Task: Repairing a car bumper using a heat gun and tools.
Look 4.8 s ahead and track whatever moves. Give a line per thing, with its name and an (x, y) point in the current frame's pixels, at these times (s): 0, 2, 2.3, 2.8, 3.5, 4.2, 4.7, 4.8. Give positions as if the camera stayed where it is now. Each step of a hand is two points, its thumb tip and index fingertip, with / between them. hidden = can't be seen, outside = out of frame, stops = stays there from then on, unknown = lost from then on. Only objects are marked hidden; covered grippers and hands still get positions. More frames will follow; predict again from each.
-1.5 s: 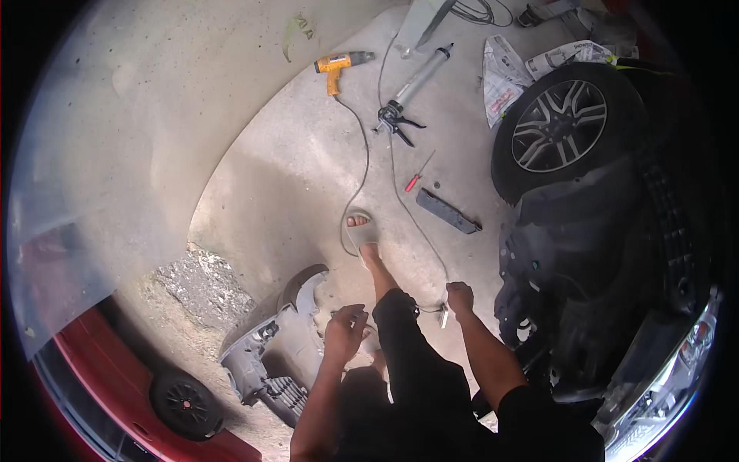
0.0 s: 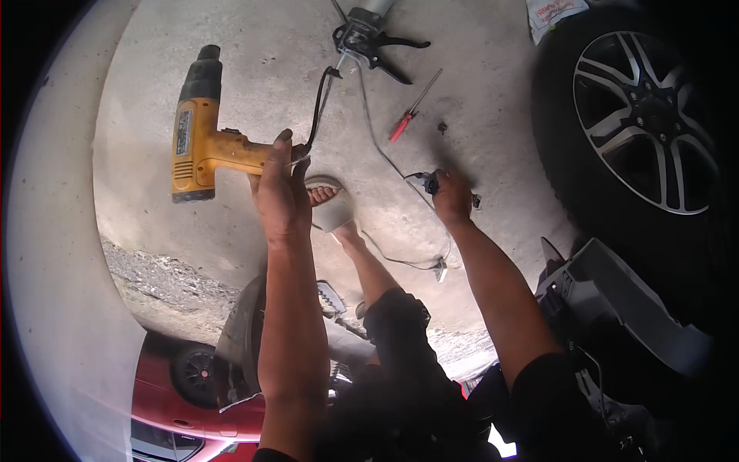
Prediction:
yellow heat gun: (202, 141) (364, 445) (363, 415) (355, 369) (352, 353) stops
dark plastic bumper fragment: (439, 187) (394, 371) (384, 356) (378, 322) (364, 365) stops
left hand: (277, 145)/(271, 135) (403, 407)/(397, 401) (396, 388)/(392, 382) (385, 347)/(372, 343) (374, 337)/(359, 333) stops
right hand: (440, 181)/(438, 174) (410, 340)/(400, 333) (401, 325)/(391, 319) (395, 286)/(384, 282) (364, 309)/(355, 300) (353, 308)/(349, 303) (358, 316)/(352, 309) (359, 317)/(354, 310)

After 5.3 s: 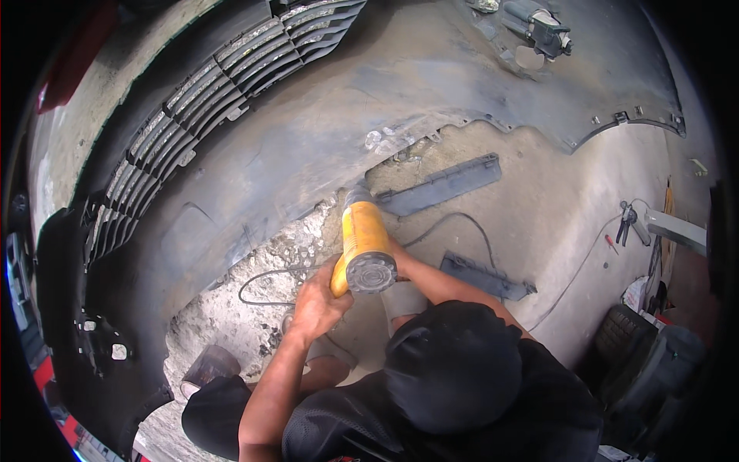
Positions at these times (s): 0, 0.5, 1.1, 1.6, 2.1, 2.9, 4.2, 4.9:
right hand: (356, 249)/(355, 245) (358, 240)/(353, 238) (366, 288)/(369, 277) (370, 255)/(374, 268) (370, 259)/(370, 263) (375, 256)/(373, 257) (370, 260)/(369, 260) (369, 261)/(368, 262)

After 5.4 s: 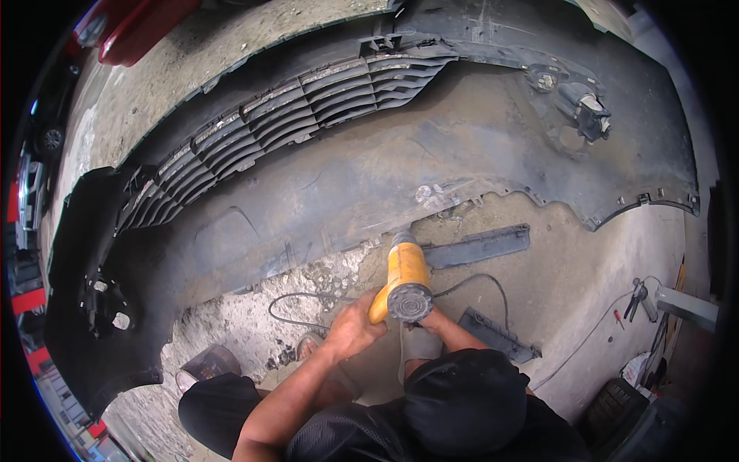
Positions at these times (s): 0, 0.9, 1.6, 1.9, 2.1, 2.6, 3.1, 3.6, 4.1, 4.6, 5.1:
yellow heat gun: (406, 274) (406, 273) (408, 273) (409, 273) (400, 273) (412, 272) (408, 262) (426, 267) (417, 276) (383, 262) (371, 255)
right hand: (398, 302)/(395, 305) (397, 302)/(395, 303) (397, 302)/(396, 303) (399, 300)/(397, 302) (394, 301)/(392, 302) (409, 300)/(408, 304) (511, 424)/(501, 425) (520, 445)/(514, 445) outside/(502, 453) (424, 240)/(426, 232) (411, 241)/(414, 229)

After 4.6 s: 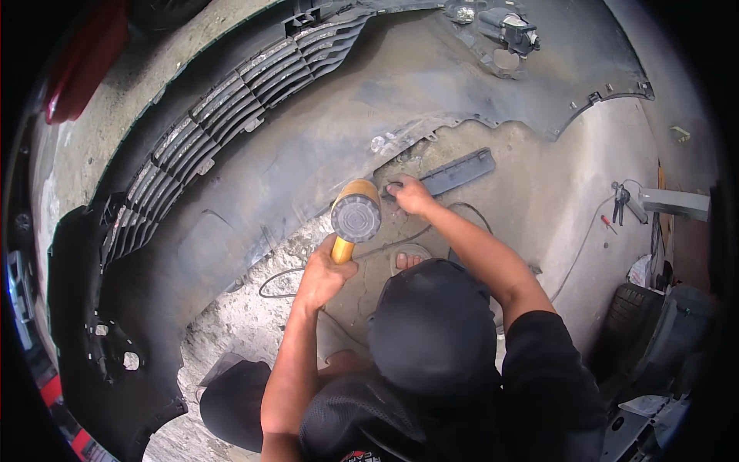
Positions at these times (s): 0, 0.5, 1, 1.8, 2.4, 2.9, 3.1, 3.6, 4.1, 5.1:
yellow heat gun: (354, 210) (343, 208) (339, 208) (329, 200) (323, 195) (324, 195) (323, 195) (323, 195) (316, 194) (310, 194)
left hand: (356, 265)/(346, 244) (353, 264)/(345, 252) (351, 263)/(345, 250) (346, 252)/(337, 243) (315, 224)/(331, 238) (319, 226)/(331, 238) (320, 227)/(329, 238) (319, 226)/(329, 238) (312, 224)/(327, 236) (307, 224)/(323, 238)
right hand: (390, 186)/(390, 181) (379, 192)/(379, 182) (379, 187)/(378, 178) (381, 183)/(380, 180) (381, 183)/(380, 181) (381, 182)/(379, 181) (380, 182)/(379, 180) (380, 181)/(379, 180) (379, 178)/(378, 178) (374, 171)/(374, 171)

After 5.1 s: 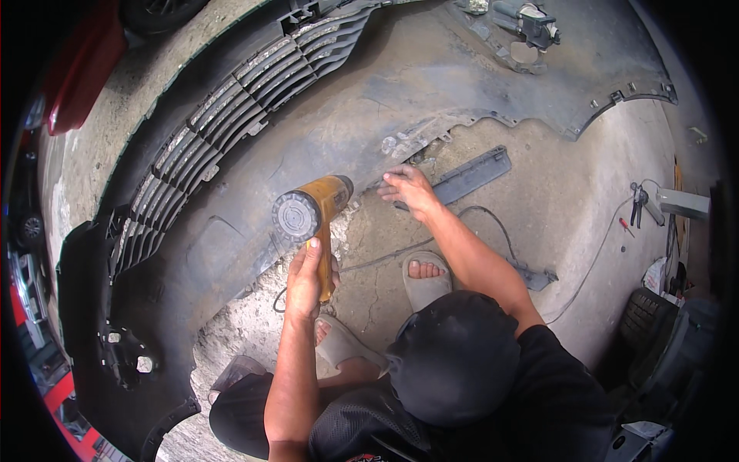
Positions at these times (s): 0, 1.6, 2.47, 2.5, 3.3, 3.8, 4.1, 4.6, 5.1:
yellow heat gun: (315, 207) (339, 211) (367, 302) (368, 302) (367, 314) stops
long gray plastic bumper strip: (463, 179) (418, 184) (406, 188) (407, 188) (420, 188) (415, 190) stops
left hand: (314, 238)/(332, 250) (323, 250)/(331, 257) (353, 342)/(346, 315) (354, 341)/(346, 316) (361, 231)/(351, 225) (356, 227)/(342, 220) (364, 227)/(350, 224) (374, 226)/(359, 224) (360, 212)/(350, 218)
right hand: (386, 175)/(386, 173) (411, 194)/(417, 191) (448, 155)/(456, 152) (448, 155)/(456, 151) (467, 169)/(470, 168) (465, 172)/(469, 170) (473, 169)/(474, 166) (465, 160)/(465, 163) (455, 148)/(460, 151)

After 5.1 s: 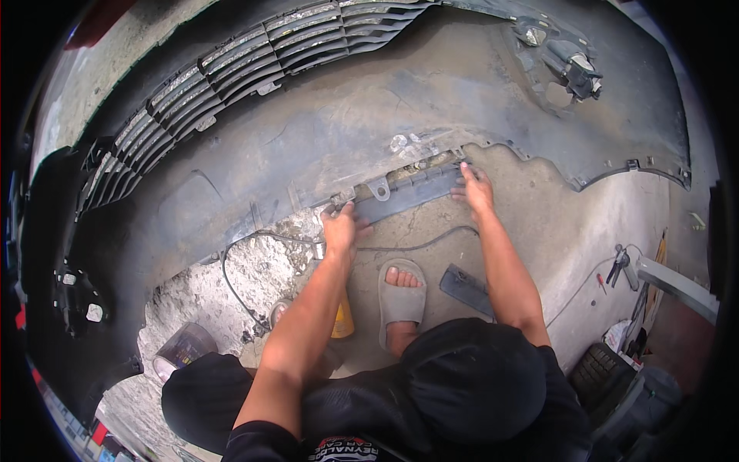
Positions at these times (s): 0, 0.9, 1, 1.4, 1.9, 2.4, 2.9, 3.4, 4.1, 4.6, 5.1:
long gray plastic bumper strip: (410, 194) (413, 192) (411, 191) (409, 186) (409, 183) (415, 178) (414, 184) (410, 189) stops
left hand: (351, 203)/(338, 206) (354, 217)/(339, 206) (353, 216)/(338, 205) (354, 216)/(338, 206) (354, 216)/(338, 209) (349, 220)/(336, 214) (349, 218)/(339, 212) (358, 215)/(348, 205) (357, 214)/(344, 202) (356, 211)/(342, 210) (356, 213)/(359, 215)
right hand: (463, 165)/(466, 169) (482, 190)/(479, 190) (480, 187)/(477, 187) (474, 175)/(467, 172) (475, 173)/(469, 171) (474, 160)/(464, 163) (468, 167)/(472, 166) (471, 171)/(471, 170) (441, 166)/(435, 177) stops

